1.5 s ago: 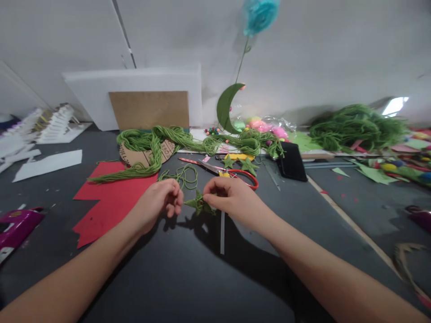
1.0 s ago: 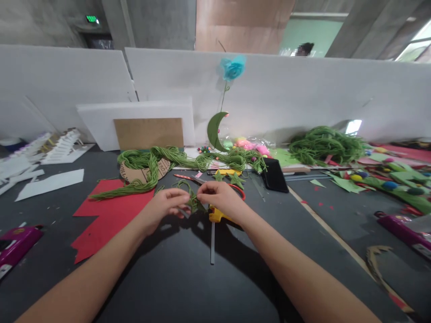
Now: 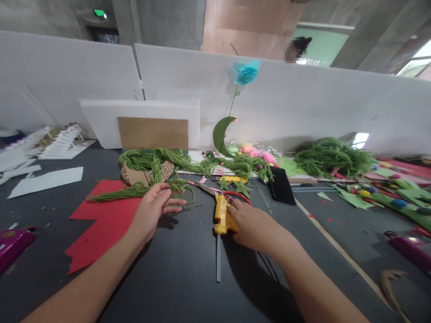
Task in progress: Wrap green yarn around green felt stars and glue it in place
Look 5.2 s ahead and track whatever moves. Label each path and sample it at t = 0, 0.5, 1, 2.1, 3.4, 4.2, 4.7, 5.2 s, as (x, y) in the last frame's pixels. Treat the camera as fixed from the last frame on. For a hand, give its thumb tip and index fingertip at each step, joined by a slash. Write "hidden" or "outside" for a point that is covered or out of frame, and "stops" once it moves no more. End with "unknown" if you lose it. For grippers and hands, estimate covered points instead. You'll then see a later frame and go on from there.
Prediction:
green felt star wrapped with yarn: (178, 187) (181, 186) (184, 193) (185, 195) (184, 193) (201, 214) (203, 215) (203, 225)
yellow hot glue gun: (222, 214) (231, 190) (220, 207) (219, 206) (207, 220) stops
left hand: (173, 189)/(170, 187) (176, 191)/(175, 189) (183, 196)/(181, 193) (184, 198)/(182, 194) (180, 196)/(179, 193) (200, 215)/(200, 211) (202, 218)/(200, 213) (202, 221)/(202, 219)
right hand: (240, 232)/(230, 217) (227, 208)/(228, 199) (207, 214)/(209, 212) (207, 213)/(209, 215) (226, 232)/(216, 221) (207, 212)/(207, 212) (211, 208)/(213, 204) (207, 214)/(206, 214)

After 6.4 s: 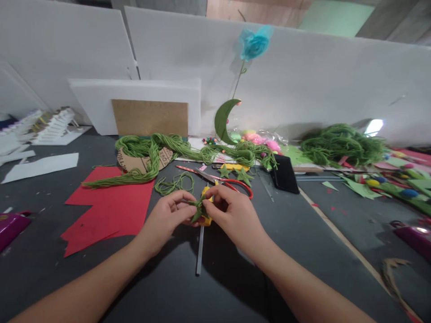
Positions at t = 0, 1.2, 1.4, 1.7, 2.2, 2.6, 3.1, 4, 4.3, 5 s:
green felt star wrapped with yarn: (199, 209) (195, 209) (194, 209) (194, 206) (193, 208) (192, 210) (193, 208) (196, 210) (196, 214) (189, 201)
left hand: (200, 207)/(198, 206) (194, 204)/(193, 205) (195, 203)/(192, 204) (194, 203)/(190, 200) (193, 205)/(189, 201) (192, 206)/(188, 202) (193, 203)/(186, 200) (195, 209)/(191, 207) (197, 208)/(192, 207) (187, 200)/(180, 201)
right hand: (208, 202)/(206, 202) (202, 208)/(198, 210) (203, 207)/(199, 207) (202, 206)/(198, 207) (200, 208)/(196, 209) (199, 210)/(195, 210) (203, 206)/(201, 190) (205, 206)/(201, 203) (203, 207)/(199, 202) (209, 197)/(206, 187)

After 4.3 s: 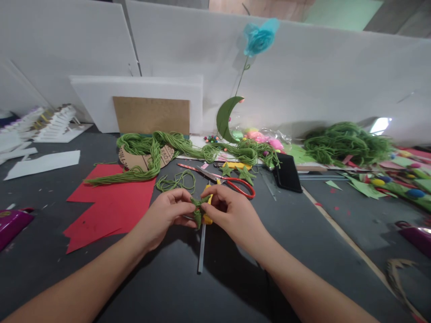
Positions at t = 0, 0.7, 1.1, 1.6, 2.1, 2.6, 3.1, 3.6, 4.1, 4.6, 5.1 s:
green felt star wrapped with yarn: (198, 213) (192, 199) (181, 189) (173, 180) (178, 183) (178, 182) (179, 181) (179, 181) (179, 181) (176, 179) (174, 181)
yellow hot glue gun: (207, 205) (207, 205) (208, 205) (245, 164) (209, 200) (209, 200) (212, 198) (212, 198) (208, 203) stops
left hand: (199, 206)/(195, 205) (190, 198)/(182, 199) (178, 190)/(172, 190) (167, 181)/(161, 180) (177, 186)/(174, 185) (175, 184)/(172, 183) (176, 184)/(173, 183) (176, 183)/(174, 182) (177, 183)/(173, 182) (173, 181)/(167, 182) (169, 182)/(163, 180)
right hand: (206, 205)/(202, 200) (212, 196)/(209, 185) (227, 220)/(217, 207) (238, 180)/(239, 177) (202, 211)/(206, 213) (200, 209)/(207, 212) (202, 207)/(205, 210) (202, 205)/(211, 213) (201, 208)/(216, 218) (205, 209)/(214, 212) (230, 218)/(222, 208)

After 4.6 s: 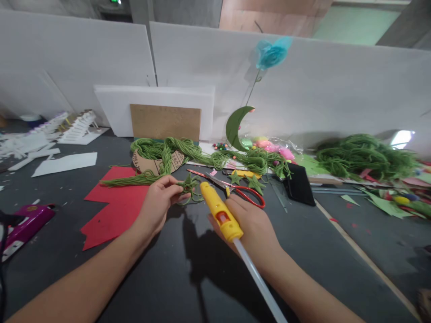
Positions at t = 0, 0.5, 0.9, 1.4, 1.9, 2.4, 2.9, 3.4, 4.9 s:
green felt star wrapped with yarn: (189, 186) (186, 187) (206, 208) (208, 216) (209, 215) (208, 213) (209, 214) (208, 218) (214, 218)
left hand: (185, 188)/(179, 187) (181, 187)/(175, 185) (201, 209)/(197, 206) (203, 207)/(206, 211) (209, 216)/(205, 214) (207, 210)/(202, 210) (207, 215)/(204, 212) (207, 214)/(204, 213) (192, 199)/(191, 208)
right hand: (216, 217)/(225, 220) (239, 228)/(231, 217) (224, 219)/(209, 193) (218, 208)/(218, 215) (218, 211)/(216, 213) (221, 212)/(216, 211) (218, 211)/(216, 212) (216, 213)/(213, 209) (219, 210)/(221, 212)

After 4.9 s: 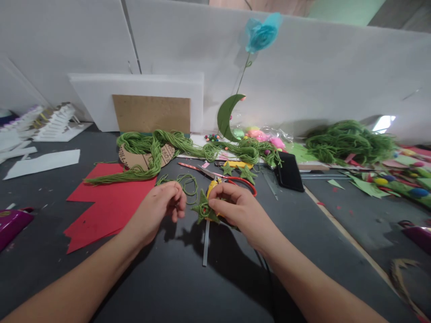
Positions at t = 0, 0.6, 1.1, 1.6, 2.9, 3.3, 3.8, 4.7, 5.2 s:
green felt star wrapped with yarn: (204, 210) (205, 206) (203, 208) (199, 211) (189, 174) (196, 179) stops
yellow hot glue gun: (211, 199) (211, 199) (211, 199) (211, 199) (223, 190) (235, 192) (228, 206) (219, 216) (221, 214)
left hand: (182, 192)/(180, 201) (199, 201)/(199, 198) (202, 208)/(199, 207) (200, 206)/(194, 205) (181, 177)/(180, 175) (192, 180)/(190, 179) (193, 183)/(190, 183) (194, 184)/(192, 183) (188, 182)/(187, 182)
right hand: (209, 202)/(212, 204) (209, 200)/(213, 202) (208, 199)/(209, 204) (209, 204)/(205, 203) (237, 206)/(228, 194) (228, 199)/(227, 200) (222, 209)/(228, 216) (220, 212)/(226, 221) (221, 212)/(228, 220)

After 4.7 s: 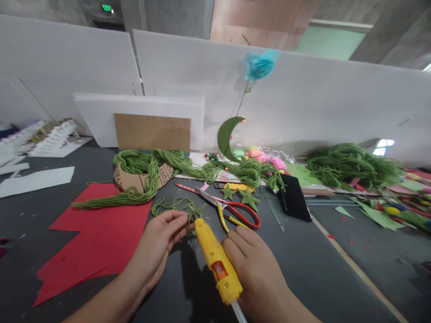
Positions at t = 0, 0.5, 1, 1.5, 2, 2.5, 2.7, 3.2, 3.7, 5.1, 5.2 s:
green felt star wrapped with yarn: (193, 213) (190, 212) (184, 208) (189, 213) (190, 215) (189, 215) (189, 215) (178, 208) (169, 195) (194, 215) (198, 218)
yellow hot glue gun: (217, 260) (220, 257) (218, 235) (225, 247) (226, 244) (224, 247) (222, 247) (214, 236) (211, 250) (214, 266) (214, 266)
left hand: (190, 217)/(188, 216) (184, 213)/(183, 214) (176, 208)/(177, 209) (185, 211)/(183, 215) (186, 213)/(183, 217) (185, 211)/(184, 216) (186, 213)/(184, 216) (175, 206)/(173, 209) (168, 200)/(164, 201) (186, 217)/(184, 219) (187, 218)/(185, 221)
right hand: (219, 256)/(225, 267) (220, 254)/(228, 265) (223, 245)/(226, 247) (215, 252)/(228, 261) (216, 249)/(229, 261) (214, 251)/(229, 263) (213, 252)/(228, 264) (224, 253)/(221, 246) (228, 268)/(222, 249) (207, 249)/(217, 233) (207, 253)/(213, 222)

